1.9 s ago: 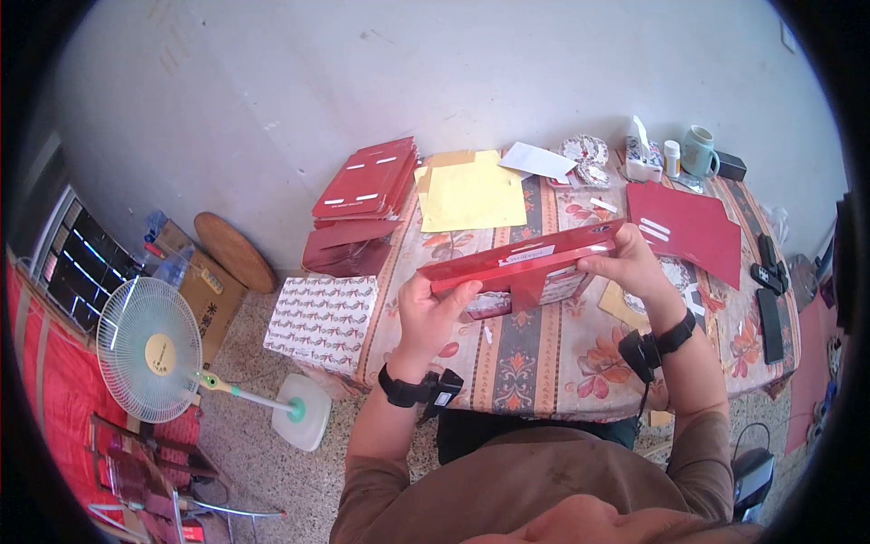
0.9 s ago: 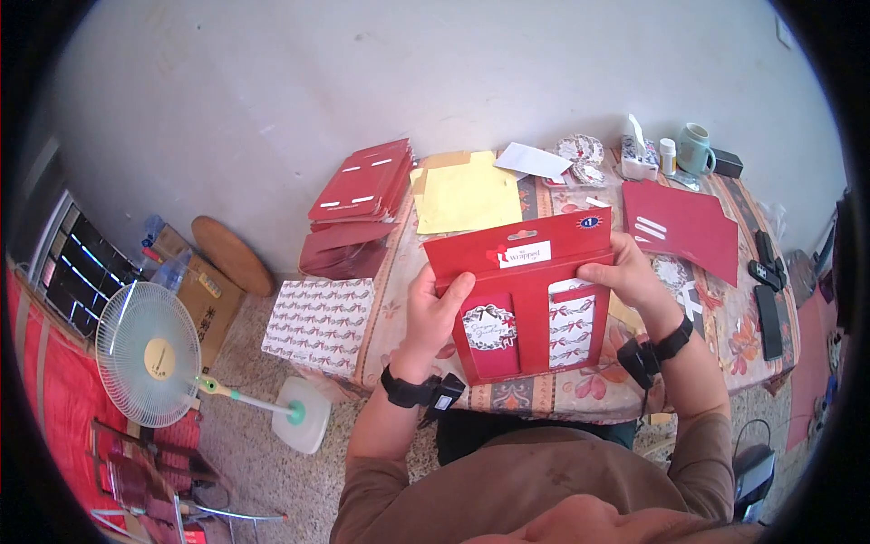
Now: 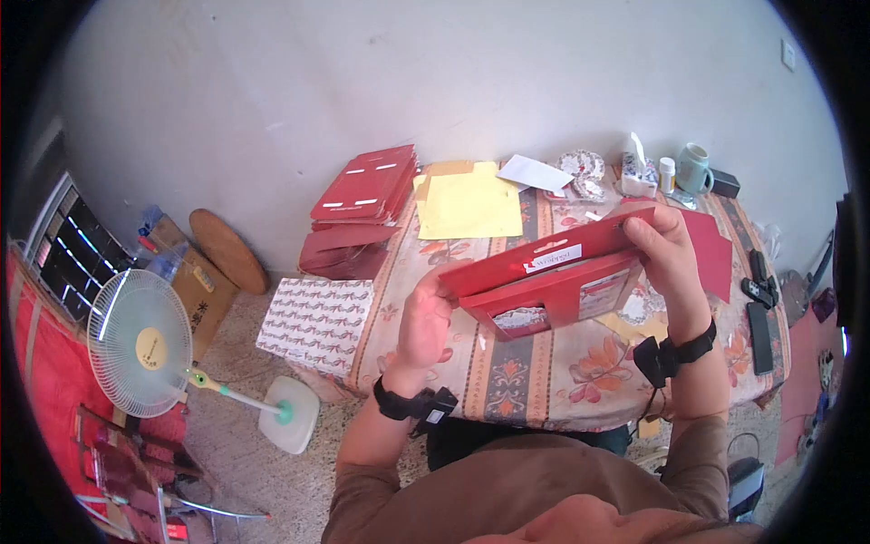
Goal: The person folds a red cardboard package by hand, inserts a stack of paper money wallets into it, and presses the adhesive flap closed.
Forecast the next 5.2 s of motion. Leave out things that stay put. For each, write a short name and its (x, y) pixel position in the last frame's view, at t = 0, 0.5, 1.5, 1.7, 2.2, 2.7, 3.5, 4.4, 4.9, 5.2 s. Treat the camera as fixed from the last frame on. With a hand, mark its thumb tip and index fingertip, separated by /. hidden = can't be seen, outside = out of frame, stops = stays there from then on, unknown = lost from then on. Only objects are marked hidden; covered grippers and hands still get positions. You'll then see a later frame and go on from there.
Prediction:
red windowed money wallet package: (546, 279) (567, 281) (601, 343) (594, 332) (583, 298) (571, 271) (565, 291) (552, 341) (552, 346) (554, 320)
left hand: (410, 290)/(461, 262) (511, 355)/(506, 287) (542, 391)/(559, 351) (541, 378)/(551, 343) (527, 287)/(530, 262) (519, 240)/(521, 226) (531, 265)/(529, 240) (521, 295)/(515, 282) (523, 307)/(516, 292) (522, 300)/(510, 279)
right hand: (628, 221)/(612, 221) (654, 224)/(633, 223) (697, 279)/(673, 288) (692, 286)/(666, 284) (630, 286)/(631, 253) (618, 265)/(615, 240) (611, 267)/(606, 244) (560, 298)/(557, 292) (563, 306)/(561, 302) (574, 302)/(568, 288)

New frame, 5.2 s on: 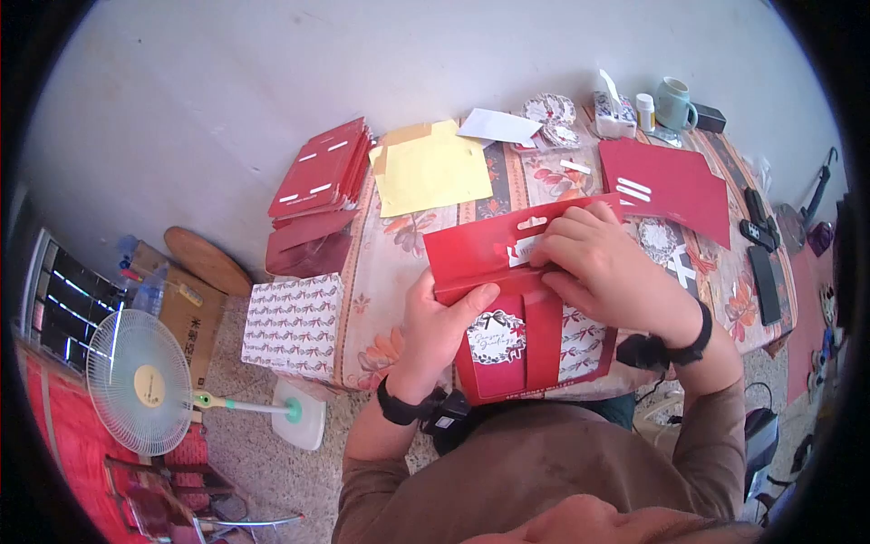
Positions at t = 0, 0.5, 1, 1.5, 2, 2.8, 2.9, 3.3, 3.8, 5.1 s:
red windowed money wallet package: (533, 303) (507, 293) (523, 311) (530, 312) (523, 313) (533, 295) (533, 294) (519, 291) (504, 284) (570, 314)
left hand: (493, 284)/(477, 258) (495, 333)/(486, 301) (508, 354)/(493, 320) (513, 357)/(496, 324) (503, 355)/(497, 321) (508, 341)/(502, 321) (504, 339)/(499, 321) (467, 327)/(463, 306) (443, 313)/(433, 288) (538, 258)/(544, 232)
right hand: (555, 279)/(545, 265) (545, 313)/(533, 283) (563, 330)/(538, 294) (573, 334)/(546, 298) (571, 333)/(545, 294) (569, 318)/(557, 294) (567, 318)/(556, 297) (596, 267)/(612, 232) (583, 266)/(565, 242) (632, 302)/(613, 281)

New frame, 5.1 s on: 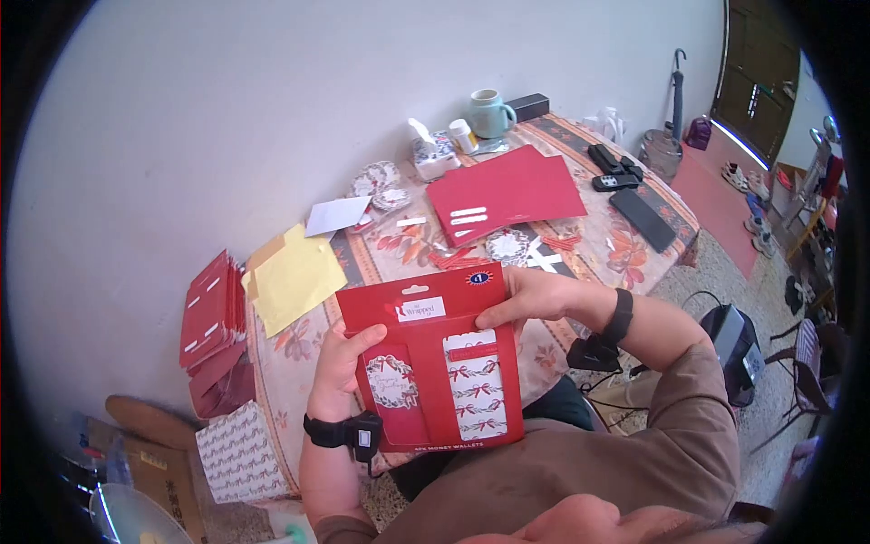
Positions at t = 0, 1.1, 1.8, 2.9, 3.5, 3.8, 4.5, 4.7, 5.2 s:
red windowed money wallet package: (432, 360) (512, 343) (428, 324) (429, 326) (426, 327) (431, 327) (457, 334) (457, 336) (487, 287)
plain black remote: (605, 159) (605, 159) (603, 158) (647, 189) stops
small black device: (632, 169) (632, 169) hidden (669, 199) stops
left hand: (382, 327)/(382, 302) (527, 298)/(524, 270) (391, 290)/(382, 265) (386, 295)/(379, 272) (385, 296)/(378, 274) (388, 294)/(382, 272) (422, 296)/(418, 271) (425, 301)/(420, 274) (372, 278)/(375, 268)
right hand: (480, 325)/(461, 313) (535, 321)/(524, 302) (596, 159)/(599, 138) (642, 171)/(637, 160) (669, 196)/(668, 187) (675, 198)/(675, 188) (479, 286)/(469, 285) (480, 315)/(468, 307) (533, 272)/(515, 257)

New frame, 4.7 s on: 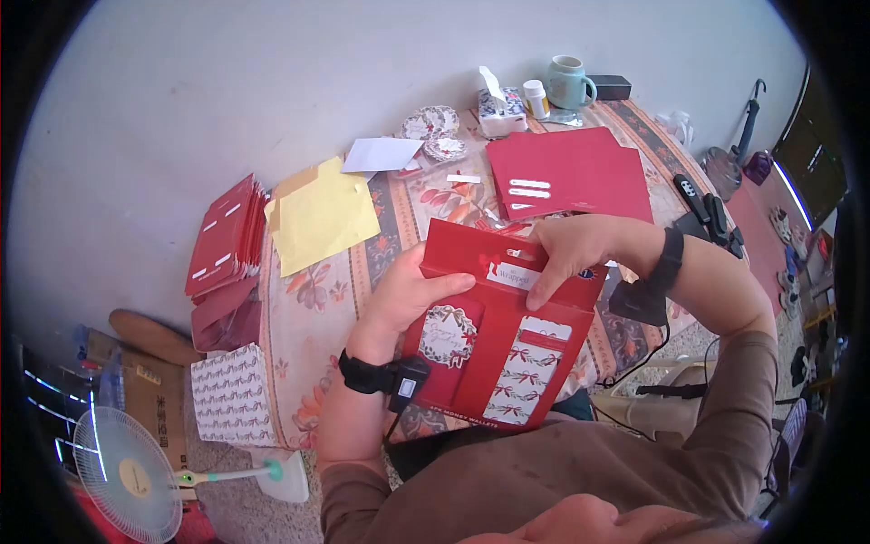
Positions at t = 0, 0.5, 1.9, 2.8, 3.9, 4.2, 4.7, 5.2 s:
red windowed money wallet package: (498, 326) (544, 280) (647, 128) (643, 132) (645, 133) (649, 138) (657, 149) (659, 157)
left hand: (471, 279)/(470, 244) (413, 237)/(418, 223) (405, 238)/(415, 230) (407, 238)/(416, 231) (415, 243)/(422, 236) stops
right hand: (531, 313)/(516, 294) (601, 279)/(581, 252) (669, 135)/(666, 149) (659, 176)/(671, 168) (632, 156)/(629, 141) (638, 180)/(633, 155) (645, 197)/(644, 169) (666, 179)/(670, 149)

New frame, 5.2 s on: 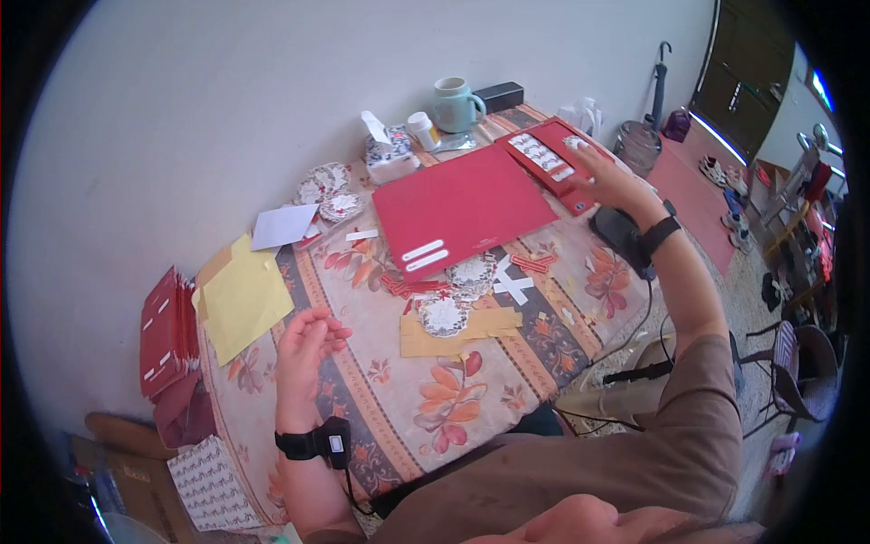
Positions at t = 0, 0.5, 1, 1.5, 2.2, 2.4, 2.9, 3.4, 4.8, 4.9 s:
black remote with white buttons: hidden (619, 203) (619, 203) (619, 203) (619, 203) (611, 196) (630, 214) hidden (635, 234) (635, 234)
left hand: (319, 322)/(327, 313) (320, 321)/(327, 314) (322, 323)/(329, 313) (320, 323)/(329, 313) (319, 323)/(328, 313) (319, 323)/(328, 313) (322, 323)/(330, 313) (322, 324)/(330, 313) (289, 366)/(279, 354) (238, 374)/(231, 367)
right hand: (571, 183)/(571, 150) (656, 200)/(657, 193) (657, 215)/(662, 203) (650, 212)/(656, 196) (652, 192)/(653, 181) (629, 203)/(625, 190) (642, 228)/(638, 223) (590, 244)/(591, 225) outside outside

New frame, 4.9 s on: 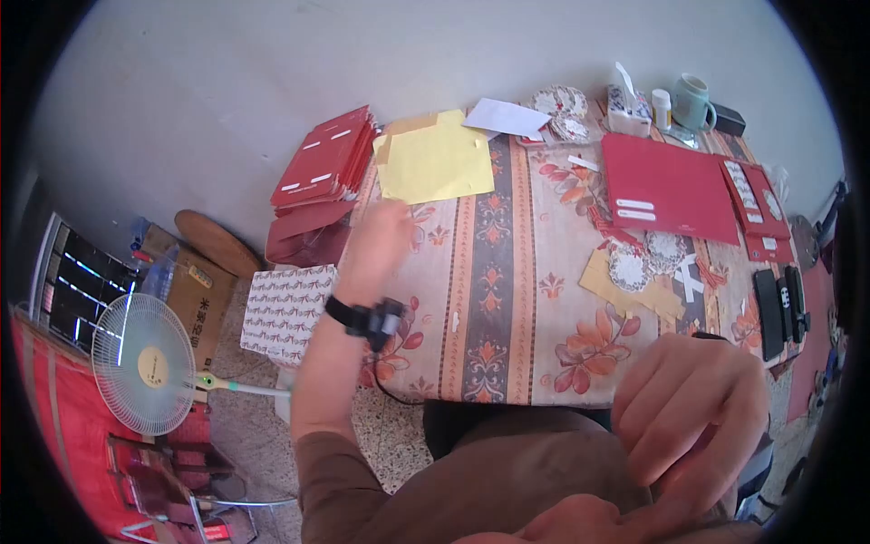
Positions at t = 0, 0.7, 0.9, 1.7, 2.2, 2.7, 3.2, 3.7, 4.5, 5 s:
flat red cardboard package: (321, 158) (319, 157) (356, 162) (528, 219) (527, 246) (539, 221) (534, 175) (474, 249) (519, 299) (519, 295)
left hand: (410, 219)/(404, 210) (320, 175)/(315, 176) (364, 178)/(360, 167) (455, 210)/(448, 187) (456, 226)/(460, 212) (468, 233)/(470, 211) (458, 229)/(465, 210) (441, 300)/(440, 286) (458, 387)/(467, 371) (468, 376)/(466, 371)
right hand: (660, 499)/(639, 516) (639, 362)/(609, 348) (523, 235)/(500, 226) (590, 195)/(582, 168) (585, 209)/(574, 183) (602, 189)/(593, 173) (609, 182)/(603, 166) (578, 270)/(588, 203) (571, 386)/(574, 375) (570, 365)/(569, 360)

